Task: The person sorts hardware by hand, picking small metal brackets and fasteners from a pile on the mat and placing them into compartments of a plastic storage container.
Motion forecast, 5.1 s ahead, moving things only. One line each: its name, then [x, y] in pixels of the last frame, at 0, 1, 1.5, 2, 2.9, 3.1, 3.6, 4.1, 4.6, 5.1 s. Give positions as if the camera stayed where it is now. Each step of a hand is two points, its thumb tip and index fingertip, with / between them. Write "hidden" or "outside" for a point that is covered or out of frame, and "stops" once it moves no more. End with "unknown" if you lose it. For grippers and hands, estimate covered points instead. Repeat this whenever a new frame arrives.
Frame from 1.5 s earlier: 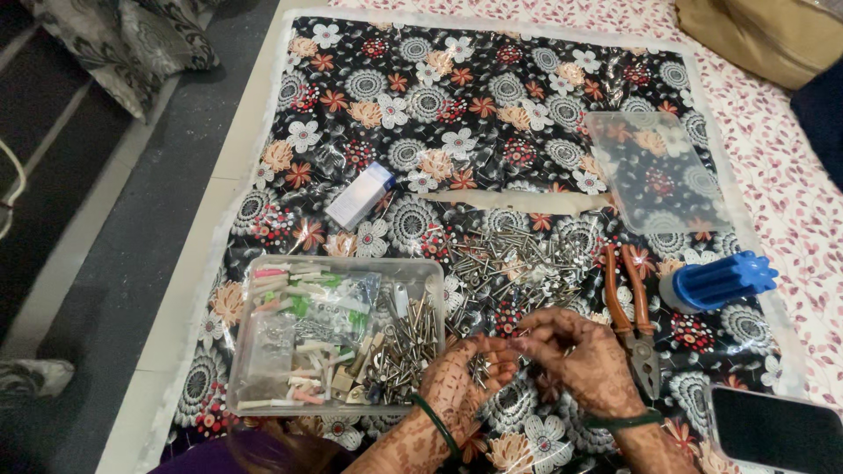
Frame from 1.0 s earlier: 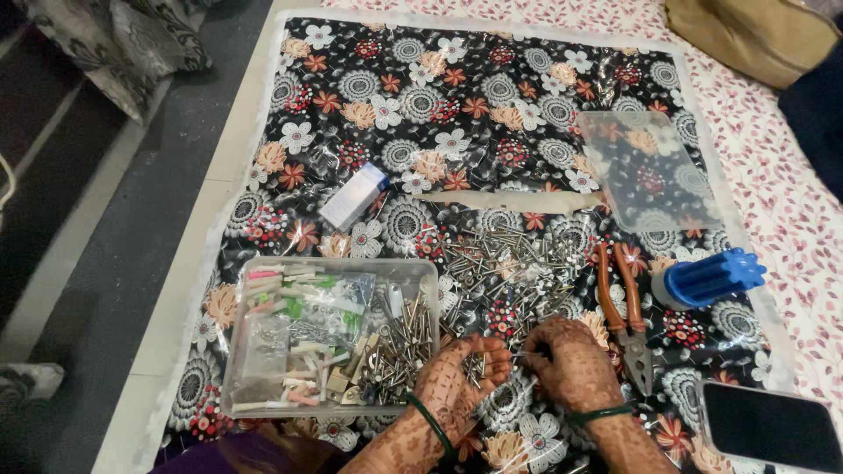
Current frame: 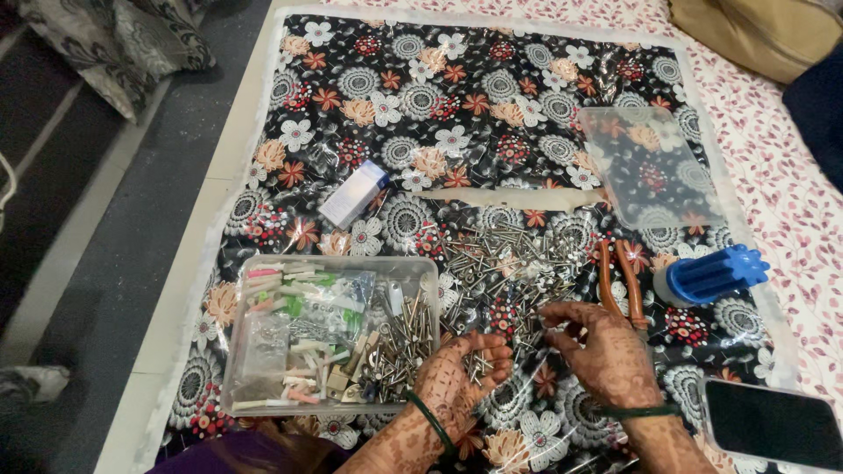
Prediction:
thin silver screw: hidden hidden hidden hidden [522, 321] [527, 321] [497, 346] [494, 350] [471, 363] [470, 359]
left hand: [467, 337]/[494, 340] [471, 336]/[482, 340] [468, 336]/[490, 341] [418, 339]/[419, 333] [424, 325]/[422, 328] [432, 300]/[431, 293] [472, 341]/[488, 336] [470, 331]/[478, 316] [472, 331]/[489, 342] [478, 342]/[487, 327]
right hand: [547, 337]/[546, 314] [529, 345]/[527, 330] [524, 330]/[522, 328] [519, 354]/[537, 319] [538, 338]/[534, 322] [537, 337]/[538, 326] [509, 359]/[505, 344] [497, 368]/[489, 340] [511, 361]/[513, 341] [523, 359]/[530, 341]

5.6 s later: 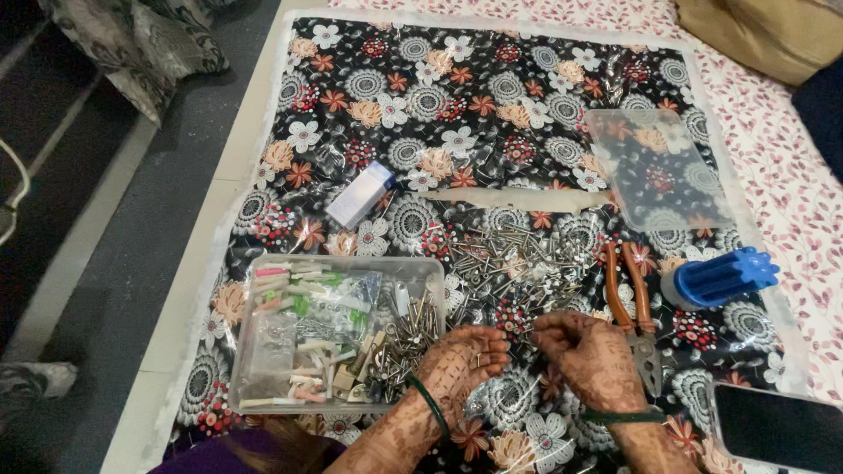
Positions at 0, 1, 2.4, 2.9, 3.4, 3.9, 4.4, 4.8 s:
left hand: [485, 342]/[495, 333] [473, 332]/[495, 339] [465, 334]/[485, 335] [465, 335]/[488, 338] [463, 334]/[486, 339] [462, 333]/[485, 338] [466, 336]/[486, 338] [437, 323]/[445, 322]
right hand: [533, 338]/[535, 328] [522, 342]/[521, 330] [512, 339]/[514, 316] [533, 356]/[533, 327] [541, 338]/[542, 329] [538, 335]/[539, 326] [515, 337]/[517, 316] [526, 372]/[521, 331]

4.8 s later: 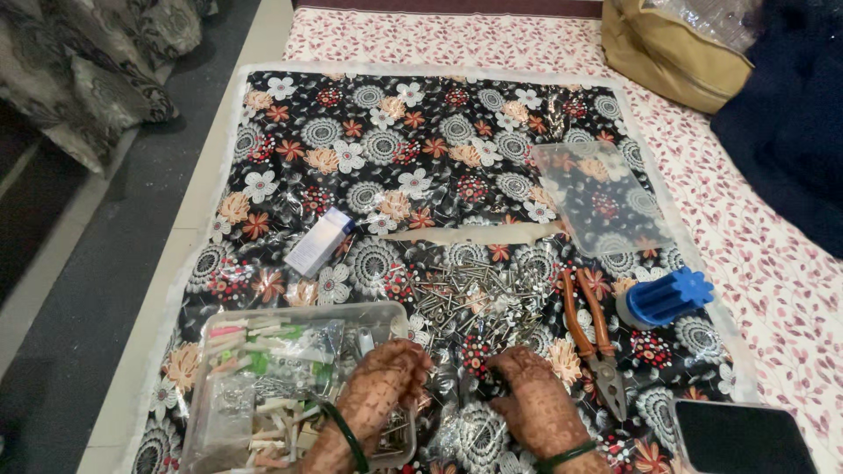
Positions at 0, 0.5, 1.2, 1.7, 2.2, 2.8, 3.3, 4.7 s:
left hand: [404, 361]/[413, 360] [379, 389]/[376, 390] [374, 403]/[377, 392] [376, 409]/[381, 394] [385, 396]/[380, 389] [439, 366]/[444, 361] [452, 368]/[461, 374] [429, 352]/[455, 358]
right hand: [497, 403]/[488, 361] [500, 385]/[500, 371] [499, 381]/[497, 362] [505, 385]/[505, 367] [509, 378]/[505, 367] [509, 370]/[511, 360] [473, 391]/[468, 371] [519, 364]/[516, 343]

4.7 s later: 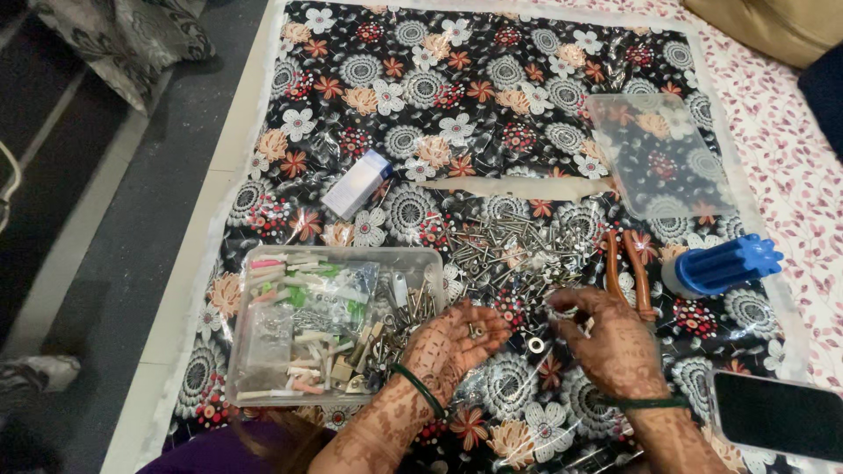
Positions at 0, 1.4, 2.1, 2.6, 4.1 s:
round metal washer: [535, 345] [477, 335] [472, 340] stops
right hand: [555, 324]/[554, 304] [539, 323]/[551, 323] [543, 320]/[549, 319] [520, 329]/[527, 313] [523, 347]/[525, 321]

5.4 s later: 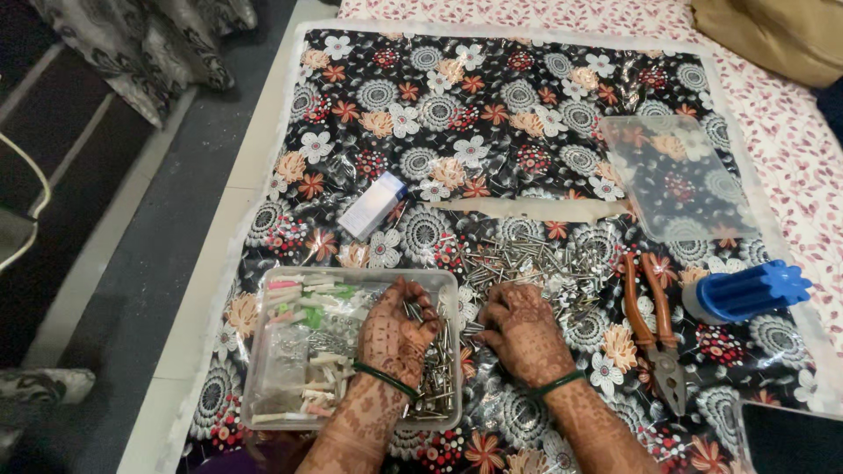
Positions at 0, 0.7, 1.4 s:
small bunch of metal fasteners: [414, 311] [441, 318] [420, 312]
left hand: [397, 282]/[413, 291] [430, 293]/[447, 295] [403, 286]/[421, 292]
right hand: [477, 338]/[483, 319] [479, 309]/[483, 302] [463, 344]/[474, 335]

